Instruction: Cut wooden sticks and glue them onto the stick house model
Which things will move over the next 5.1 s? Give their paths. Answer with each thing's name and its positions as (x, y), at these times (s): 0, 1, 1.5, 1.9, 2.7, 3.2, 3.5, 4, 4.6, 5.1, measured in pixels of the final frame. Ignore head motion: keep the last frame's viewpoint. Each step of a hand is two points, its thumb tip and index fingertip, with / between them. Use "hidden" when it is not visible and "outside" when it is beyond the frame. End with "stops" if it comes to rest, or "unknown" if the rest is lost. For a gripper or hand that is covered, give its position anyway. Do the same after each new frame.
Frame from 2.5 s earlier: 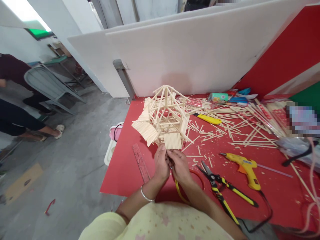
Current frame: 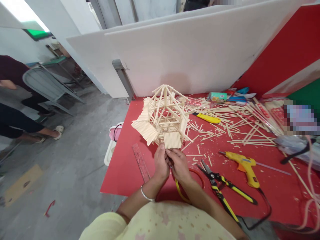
left hand: (164, 145)/(168, 150) (164, 146)/(167, 151) (164, 145)/(167, 151) (164, 146)/(168, 150) (164, 146)/(167, 151) (163, 147)/(165, 152) (165, 152)/(172, 154) (170, 162)/(174, 165) (168, 169)/(171, 171) (178, 179)/(181, 178)
right hand: (166, 151)/(166, 157) (166, 151)/(166, 157) (166, 151)/(166, 157) (166, 151)/(165, 156) (166, 151)/(166, 157) (164, 153)/(163, 155) (166, 162)/(163, 159) (187, 175)/(184, 171) (181, 160)/(182, 155) (188, 174)/(179, 171)

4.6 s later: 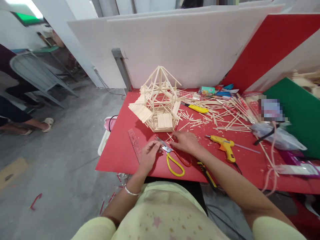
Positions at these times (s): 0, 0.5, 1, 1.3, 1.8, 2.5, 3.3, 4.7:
short wooden stick: hidden (168, 148) (153, 129) (153, 124) (154, 123) (155, 122) (155, 122) (164, 138)
left hand: (160, 143)/(163, 146) (169, 149)/(171, 149) (155, 128)/(156, 132) (154, 124)/(156, 127) (157, 122)/(157, 128) (157, 122)/(158, 127) (158, 121)/(157, 127) (164, 143)/(164, 148)
right hand: (172, 140)/(174, 137) (177, 144)/(170, 144) (162, 142)/(158, 141) (158, 147)/(155, 146) (160, 145)/(156, 143) (159, 146)/(156, 145) (159, 147)/(155, 147) (188, 164)/(187, 153)

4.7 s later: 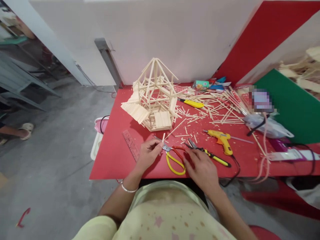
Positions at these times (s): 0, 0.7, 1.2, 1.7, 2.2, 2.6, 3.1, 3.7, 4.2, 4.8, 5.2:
black and yellow snips: (202, 153) (213, 162) (203, 157) (201, 156) (200, 157) (200, 157) (202, 158) (202, 156) (202, 156) (202, 158) (202, 159)
short wooden stick: (163, 139) (179, 141) (184, 141) (184, 142) (184, 143) (184, 143) (186, 142) (190, 143) (188, 141) stops
left hand: (164, 144)/(164, 149) (180, 144)/(180, 142) (182, 146)/(184, 141) (181, 146)/(185, 142) (185, 144)/(186, 147) (186, 144)/(187, 148) (190, 143)/(188, 148) (193, 144)/(188, 152) (193, 142)/(191, 148) (187, 140)/(188, 146) (188, 141)/(189, 146)
right hand: (189, 162)/(187, 150) (215, 171)/(202, 159) (208, 174)/(194, 147) (205, 170)/(191, 145) (202, 172)/(189, 148) (202, 172)/(188, 148) (203, 170)/(195, 162) (202, 168)/(194, 151) (203, 168)/(192, 149) (204, 171)/(192, 157) (204, 171)/(195, 163)

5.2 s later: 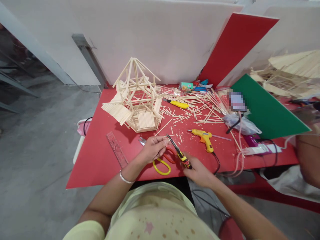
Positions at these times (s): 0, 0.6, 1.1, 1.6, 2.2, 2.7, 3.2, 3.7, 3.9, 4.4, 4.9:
black and yellow snips: (183, 158) (182, 159) (181, 156) (179, 154) (182, 150) (181, 150) (181, 151) (182, 154) (183, 157) (182, 146) (182, 150)
short wooden stick: (168, 141) (167, 140) (166, 139) (163, 140) (165, 140) (166, 138) (166, 138) (164, 137) (165, 138) (162, 136) (156, 136)
left hand: (170, 141)/(171, 145) (168, 140)/(169, 145) (168, 140)/(168, 144) (166, 140)/(168, 145) (167, 140)/(169, 145) (167, 140)/(169, 141) (167, 140)/(170, 139) (165, 138)/(168, 138) (165, 139)/(168, 138) (163, 137)/(164, 141) (156, 138)/(157, 138)
right hand: (185, 170)/(178, 162) (184, 174)/(177, 165) (183, 168)/(174, 152) (182, 166)/(175, 150) (183, 160)/(180, 146) (182, 161)/(178, 147) (183, 162)/(179, 148) (185, 165)/(180, 159) (184, 170)/(180, 164) (180, 152)/(187, 146) (163, 164)/(162, 152)

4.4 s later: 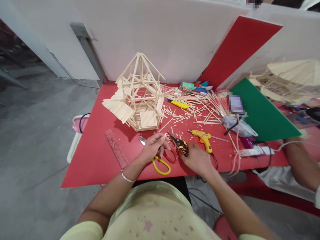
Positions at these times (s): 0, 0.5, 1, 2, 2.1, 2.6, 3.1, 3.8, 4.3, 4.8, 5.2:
yellow hot glue gun: (204, 137) (204, 137) (204, 137) (204, 137) (204, 137) (204, 137) (204, 137) (211, 133) (216, 129) (180, 115) (174, 111)
short wooden stick: (165, 136) (158, 135) (136, 143) (137, 146) (138, 146) (138, 146) (139, 147) (136, 129) (136, 119) (137, 117) (137, 116)
left hand: (166, 137)/(167, 141) (159, 138)/(159, 137) (135, 144)/(136, 144) (137, 148)/(141, 150) (138, 148)/(141, 150) (137, 147)/(140, 147) (139, 147)/(142, 149) (137, 132)/(136, 133) (138, 120)/(139, 124) (140, 117)/(141, 123) (141, 117)/(141, 124)
right hand: (181, 152)/(187, 147) (164, 164)/(164, 152) (162, 165)/(161, 152) (150, 165)/(150, 151) (149, 164)/(151, 152) (151, 164)/(153, 154) (150, 163)/(152, 156) unknown

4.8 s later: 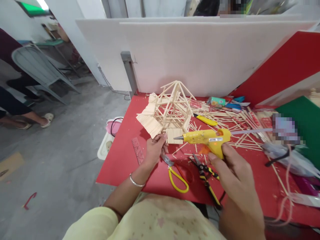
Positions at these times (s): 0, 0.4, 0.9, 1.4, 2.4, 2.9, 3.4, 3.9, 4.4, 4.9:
yellow hot glue gun: (211, 140) (205, 135) (202, 134) (200, 135) (233, 163) (235, 164) stops
short wooden stick: (164, 133) (164, 133) (164, 133) (164, 133) (175, 151) (161, 152) (159, 154) (158, 156) stops
short wooden stick: hidden hidden hidden hidden hidden hidden hidden hidden (191, 157) (182, 161)
left hand: (167, 135)/(167, 139) (168, 134)/(167, 140) (168, 135)/(168, 140) (168, 135)/(167, 139) (172, 153)/(169, 155) (161, 155)/(156, 158) (159, 156)/(154, 157) (176, 160)/(175, 162) (188, 155)/(187, 152) (184, 158)/(184, 157)
right hand: (209, 153)/(215, 160) (203, 148)/(207, 153) (203, 147)/(206, 150) (201, 147)/(204, 151) (239, 168)/(240, 167) (184, 151)/(182, 151) (195, 131)/(197, 131) (193, 136)/(195, 132) (196, 155)/(192, 156) (195, 176)/(193, 173)

